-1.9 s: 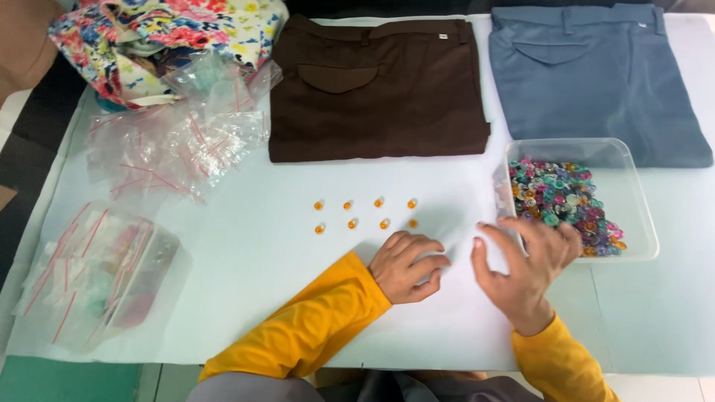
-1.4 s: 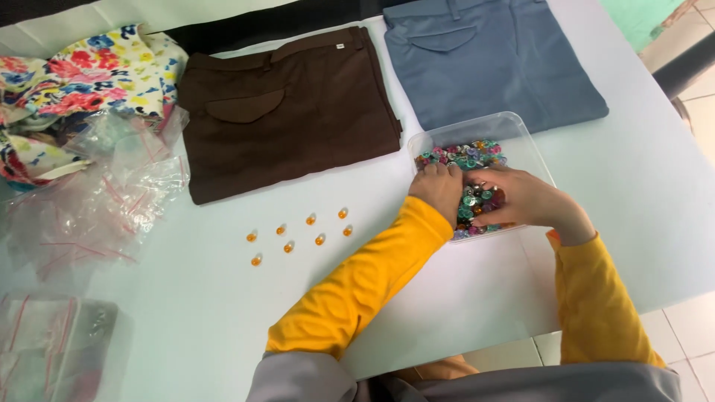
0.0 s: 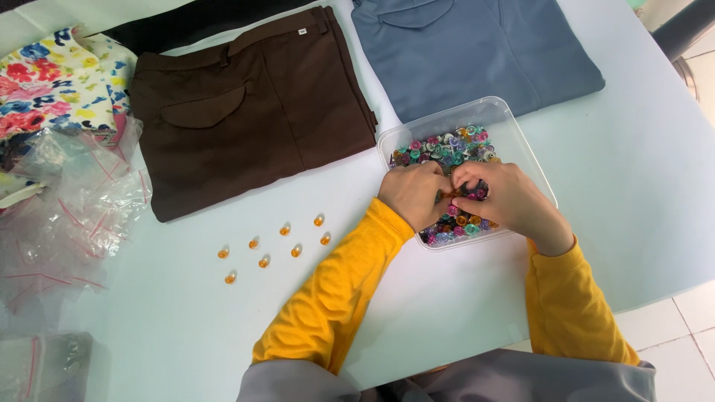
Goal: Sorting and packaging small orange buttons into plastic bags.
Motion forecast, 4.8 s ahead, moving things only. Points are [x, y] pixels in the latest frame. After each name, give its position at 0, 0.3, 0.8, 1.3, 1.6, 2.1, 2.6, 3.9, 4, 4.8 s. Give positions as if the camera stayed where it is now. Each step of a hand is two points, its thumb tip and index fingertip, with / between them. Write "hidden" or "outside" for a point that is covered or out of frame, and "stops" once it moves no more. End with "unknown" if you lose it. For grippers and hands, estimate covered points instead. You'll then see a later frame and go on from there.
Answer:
small clear zip bag: hidden hidden hidden hidden hidden hidden hidden [131, 262] [135, 262] [89, 266]
orange button: hidden hidden [378, 207] [199, 298] [212, 297] [222, 298] stops
orange button: hidden hidden [423, 185] [200, 282] hidden hidden hidden hidden hidden [149, 299]
left hand: [445, 202]/[448, 196] [449, 197]/[444, 186] [378, 216]/[374, 207] [195, 310]/[184, 305] [206, 308]/[194, 303] [145, 309]/[131, 301] [127, 295]/[119, 288] [159, 266]/[101, 253] [154, 273]/[110, 252] [120, 268]/[56, 258]
right hand: [459, 202]/[454, 184] [465, 183]/[455, 168] [426, 196]/[420, 175] [203, 282]/[193, 281] [190, 282]/[183, 279] [137, 293]/[130, 280] [114, 297]/[104, 276] [143, 275]/[133, 261] [148, 277]/[142, 264] [157, 333]/[134, 301]

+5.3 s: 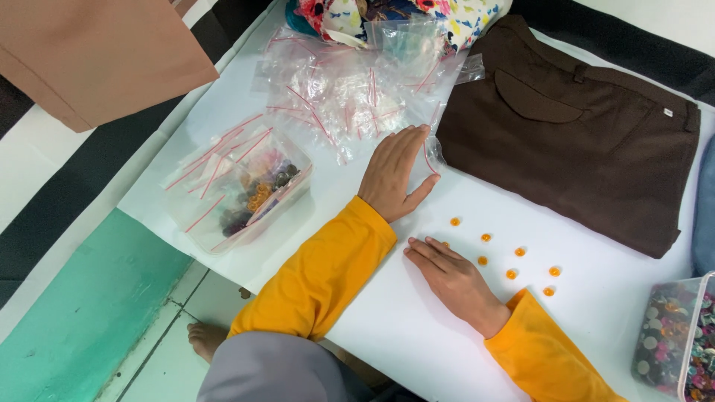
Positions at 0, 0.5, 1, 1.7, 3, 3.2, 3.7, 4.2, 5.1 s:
small clear zip bag: [431, 154] [468, 222] [458, 225] [402, 149] [442, 214] [457, 233] [455, 241] [445, 225] [469, 246]
orange button: [455, 221] [455, 221] [455, 221] [455, 221] [486, 237] [492, 240] hidden hidden hidden
orange button: [486, 237] [486, 237] [486, 237] [486, 237] [486, 237] [486, 237] [486, 237] [486, 237] [532, 232]
orange button: [460, 217] [491, 223] hidden hidden hidden hidden hidden hidden hidden
left hand: [438, 177]/[427, 132] [473, 240]/[487, 194] [468, 246]/[480, 199] [400, 156]/[401, 122] [431, 197]/[473, 195] [450, 228]/[487, 229] [451, 236]/[488, 240] [432, 201]/[476, 195] [463, 226]/[508, 228]
right hand: [418, 260]/[407, 250] [489, 232]/[499, 233] [494, 253]/[472, 228] [460, 261]/[458, 227] [495, 246]/[495, 236] [497, 241]/[498, 228] [483, 253]/[487, 249] [513, 240]/[517, 207] [538, 239]/[539, 225]

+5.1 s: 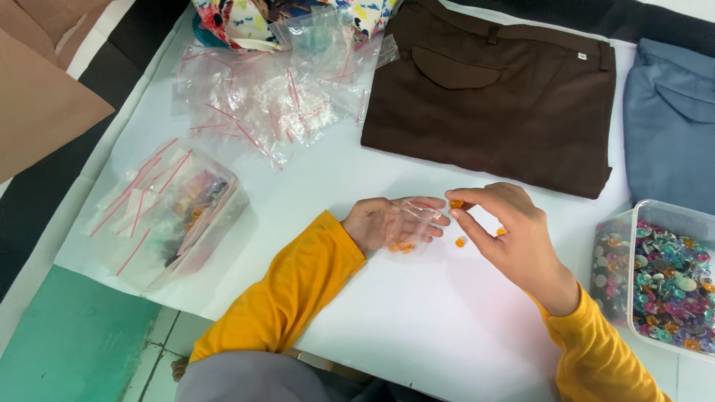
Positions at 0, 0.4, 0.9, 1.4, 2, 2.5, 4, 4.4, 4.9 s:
small clear zip bag: [407, 228] [434, 225] [422, 200] [411, 188] [428, 230] [418, 195] [448, 214] [435, 182] [447, 177]
left hand: [395, 210]/[441, 203] [420, 206]/[458, 201] [395, 175]/[438, 164] [387, 170]/[425, 153] [419, 220]/[452, 210] [391, 172]/[430, 158] [451, 210]/[461, 200] [423, 179]/[441, 177] [444, 203]/[440, 201]
right hand: [455, 210]/[451, 196] [462, 209]/[456, 197] [485, 218]/[481, 197] [454, 253]/[453, 250] [466, 218]/[457, 221] [502, 250]/[502, 226] [461, 192]/[463, 186] [447, 200]/[444, 193] [454, 198]/[453, 196]

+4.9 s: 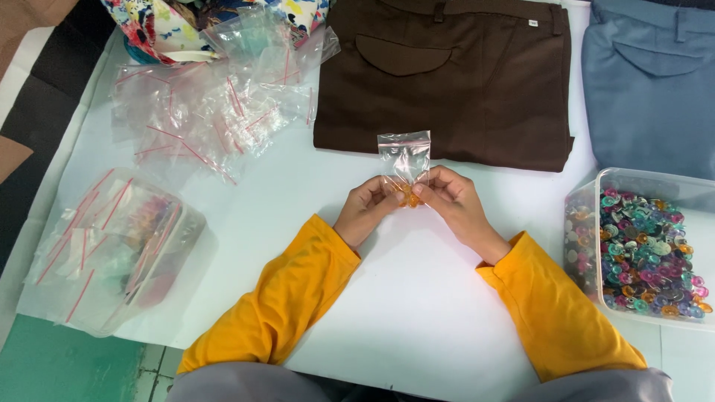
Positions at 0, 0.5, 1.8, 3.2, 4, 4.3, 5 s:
small clear zip bag: [404, 168] [397, 170] [397, 178] [414, 187] [416, 181] [417, 183] [422, 190]
left hand: [405, 195]/[402, 192] [413, 212]/[406, 191] [413, 213]/[403, 190] [408, 204]/[405, 186] stops
right hand: [414, 188]/[414, 186] [412, 193]/[412, 186] [404, 202]/[408, 195] [410, 203]/[412, 194] [417, 190]/[416, 178] [409, 195]/[411, 189] [412, 195]/[409, 186]

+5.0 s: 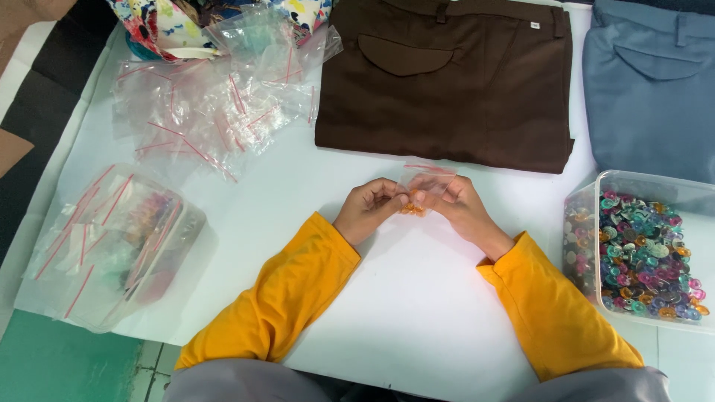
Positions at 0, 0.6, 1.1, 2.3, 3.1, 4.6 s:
left hand: [407, 199]/[408, 195] [413, 211]/[410, 191] [411, 210]/[408, 192] [415, 213]/[411, 192] [411, 207]/[407, 197] [402, 193]/[408, 182]
right hand: [413, 195]/[409, 186] [418, 190]/[416, 185] [409, 201]/[412, 190] [415, 194]/[422, 169] [415, 195]/[418, 177] [414, 192]/[414, 184]

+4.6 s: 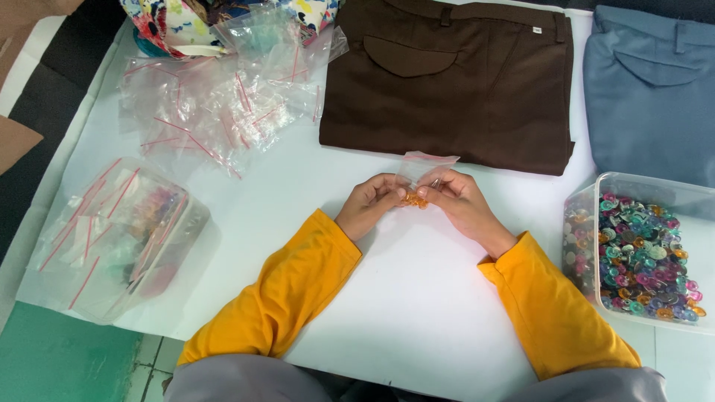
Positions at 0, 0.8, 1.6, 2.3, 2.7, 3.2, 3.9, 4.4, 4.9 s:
small clear zip bag: [422, 180] [421, 169] [423, 176] [429, 181] [427, 182] [408, 204] [405, 206] [408, 206] [407, 212]
left hand: [405, 193]/[410, 183] [412, 200]/[413, 178] [412, 205]/[411, 183] [408, 196]/[409, 181] [404, 197]/[406, 183] [400, 193]/[401, 190] [393, 180]/[392, 181] [393, 182]/[393, 180] [404, 195]/[402, 191]
right hand: [417, 192]/[416, 184] [420, 187]/[419, 178] [416, 194]/[417, 181] [421, 196]/[418, 180] [428, 185]/[423, 176] [427, 182]/[425, 175] [423, 184]/[427, 192] [424, 184]/[427, 183] [415, 194]/[418, 189]

